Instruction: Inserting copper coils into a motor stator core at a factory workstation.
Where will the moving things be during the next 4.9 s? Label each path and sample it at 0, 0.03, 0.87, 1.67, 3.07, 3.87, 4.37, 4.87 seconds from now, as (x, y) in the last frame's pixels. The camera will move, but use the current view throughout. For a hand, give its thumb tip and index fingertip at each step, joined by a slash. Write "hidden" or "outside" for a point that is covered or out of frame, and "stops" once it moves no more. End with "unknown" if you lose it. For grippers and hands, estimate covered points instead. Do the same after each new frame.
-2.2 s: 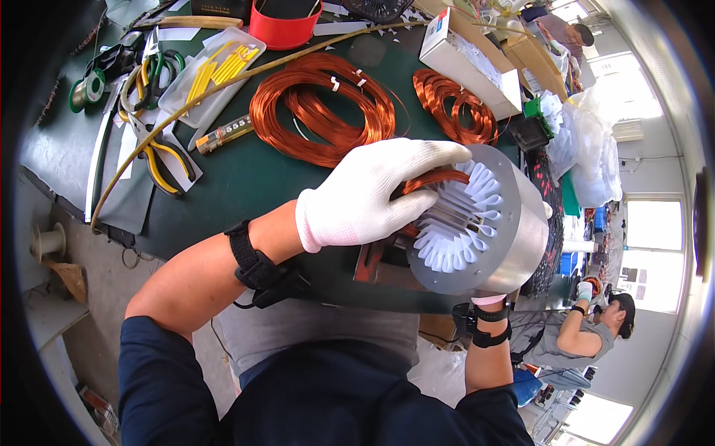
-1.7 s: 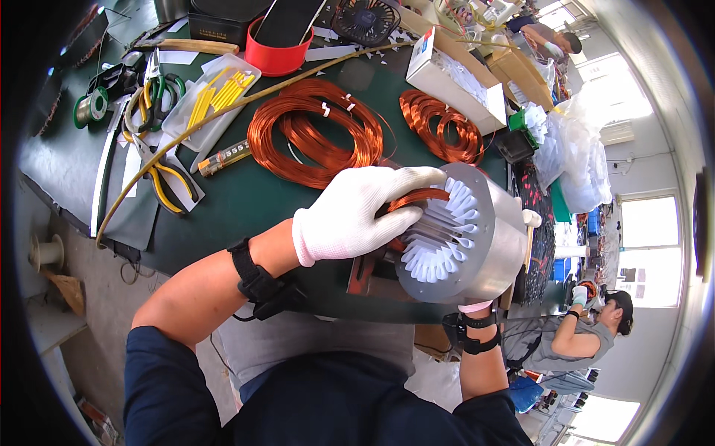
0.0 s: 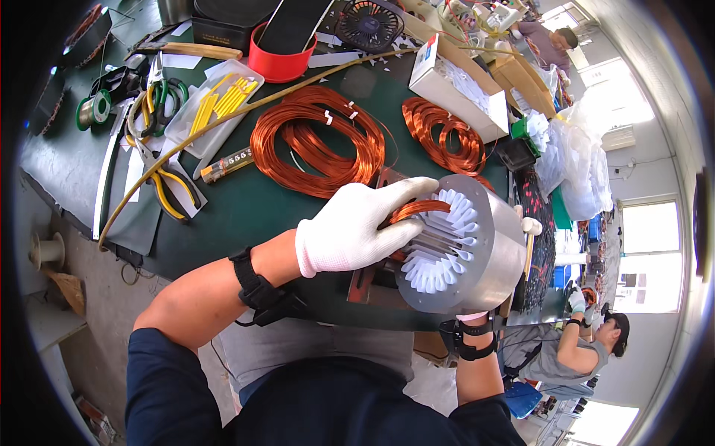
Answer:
grey motor stator core: (460, 245) (460, 245) (458, 242) (472, 252) (433, 235) (466, 264) stops
copper wire coil: (419, 207) (419, 208) (430, 210) hidden (480, 245) stops
left hand: (408, 230)/(430, 184) (408, 229)/(431, 183) (393, 211)/(420, 202) (404, 165)/(405, 170) (315, 260)/(326, 247) (303, 270)/(311, 232) (306, 270)/(311, 235) (317, 259)/(325, 230)

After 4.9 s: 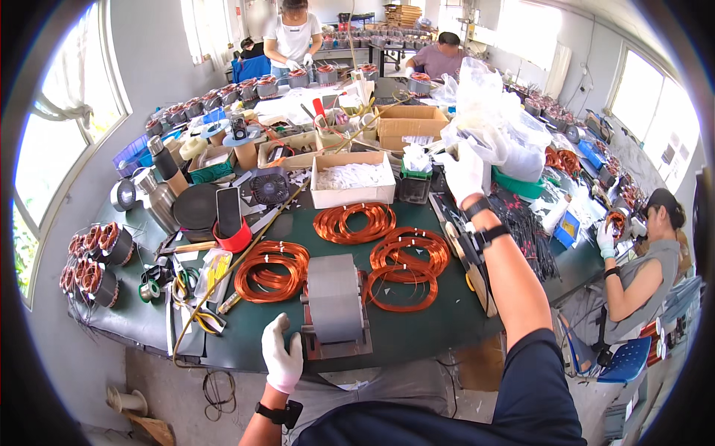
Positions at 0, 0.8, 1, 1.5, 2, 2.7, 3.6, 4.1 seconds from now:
white insulation strip: hidden (334, 356) (334, 350) (340, 360) (357, 311) stops
left hand: (292, 337)/(281, 317) (337, 356)/(338, 352) (335, 357)/(336, 355) (337, 378)/(337, 364) unknown
right hand: (445, 156)/(447, 152) (352, 361)/(345, 344) (345, 363)/(341, 346) (355, 371)/(349, 353) (368, 320)/(365, 312) stops

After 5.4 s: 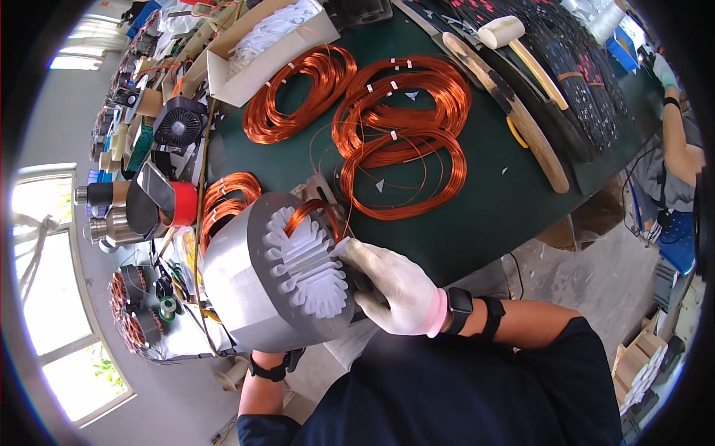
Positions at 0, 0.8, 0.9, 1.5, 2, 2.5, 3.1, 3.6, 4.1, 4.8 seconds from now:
copper wire coil: (402, 174) (390, 165) (389, 162) (403, 148) (263, 428) outside (359, 346) (324, 298) (333, 332) (328, 418)
right hand: (362, 295)/(345, 246) (388, 134)/(389, 123) (395, 127)/(397, 120) (393, 112)/(396, 105) (258, 426)/(199, 365) (465, 358)/(453, 413) (396, 317)/(375, 325) (345, 226)/(329, 226) (346, 291)/(308, 242) (378, 438)/outside

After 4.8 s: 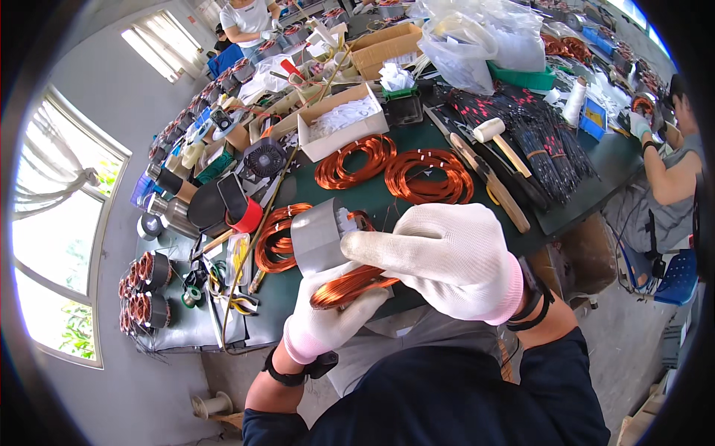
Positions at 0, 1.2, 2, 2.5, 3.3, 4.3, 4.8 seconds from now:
grey motor stator core: (320, 235) (320, 235) (320, 235) (323, 258) (330, 247) (318, 263) (324, 255)
copper wire coil: (357, 284) (373, 238) (387, 262) (382, 273) (386, 286) (349, 261) (370, 248)
left hand: (375, 291)/(379, 269) (321, 255)/(318, 240) (284, 303)/(282, 283) (305, 309)/(303, 275) (312, 279)/(320, 262) (312, 291)/(308, 265) (306, 276)/(294, 253)
right hand: (391, 259)/(349, 235) (347, 285)/(338, 268) (380, 284)/(383, 211) (377, 262)/(389, 201) (378, 261)/(381, 215) (388, 246)/(378, 230) (385, 270)/(385, 227)

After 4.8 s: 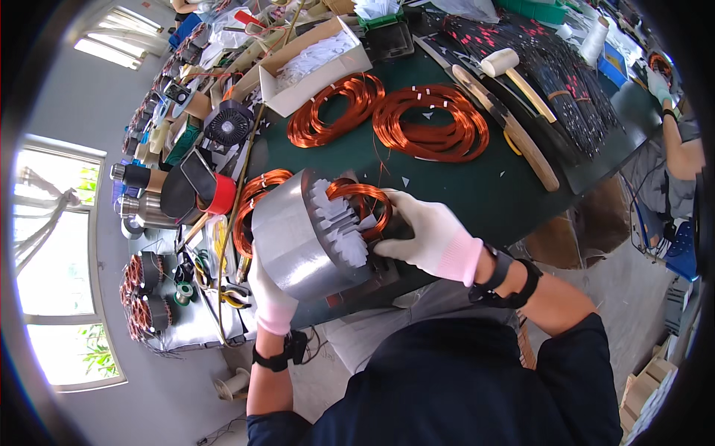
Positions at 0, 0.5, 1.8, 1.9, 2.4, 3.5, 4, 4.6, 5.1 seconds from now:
grey motor stator core: (307, 236) (304, 240) (304, 241) (306, 240) (308, 233) (336, 226) (374, 211) (301, 236) (301, 236)
copper wire coil: (363, 209) (350, 210) (337, 199) (348, 194) (375, 194) stops
left hand: (293, 260)/(274, 235) (276, 256)/(276, 242) (287, 241)/(282, 220) (297, 221)/(290, 199) (265, 212)/(277, 196) (342, 274)/(320, 245) (340, 273)/(316, 244) (308, 294)/(287, 271) (313, 289)/(294, 271)
right hand: (384, 248)/(378, 193) (372, 228)/(352, 188) (339, 199)/(347, 187) (338, 199)/(344, 189) (311, 145)/(318, 175) (385, 265)/(372, 239) (405, 242)/(390, 234) (415, 150)/(403, 124) outside

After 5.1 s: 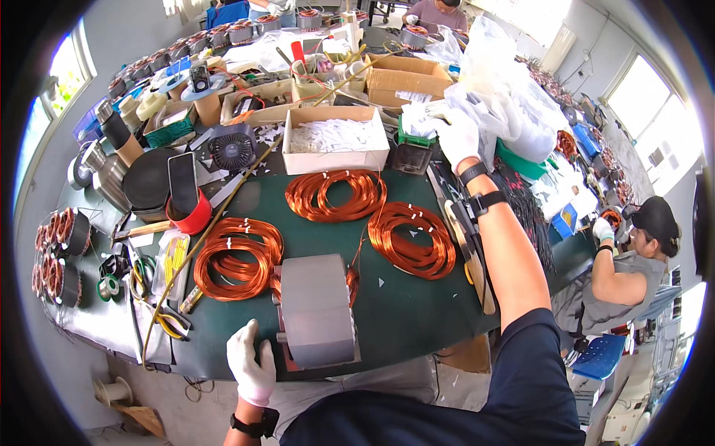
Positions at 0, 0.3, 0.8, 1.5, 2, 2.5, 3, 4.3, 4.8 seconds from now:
grey motor stator core: (317, 309) (317, 309) (317, 309) (317, 309) (267, 316) (262, 315) (264, 312) (283, 302) (299, 291)
white insulation strip: hidden (447, 112) (326, 366) (335, 392) (343, 312) (346, 310) (342, 311) (328, 302) hidden
left hand: (262, 345)/(252, 323) (261, 341)/(251, 322) (287, 378)/(285, 371) (297, 389)/(304, 382) (260, 346)/(245, 329) (251, 346)/(240, 324) (249, 330)/(241, 307) (273, 312)/(272, 293) (251, 322)/(251, 299)
right hand: (432, 121)/(431, 118) (456, 122)/(458, 123) (353, 365)/(348, 360) (360, 386)/(356, 379) (358, 317)/(357, 310) (354, 319)/(352, 309) (350, 318)/(350, 310) (344, 318)/(345, 315) (426, 221)/(425, 223)

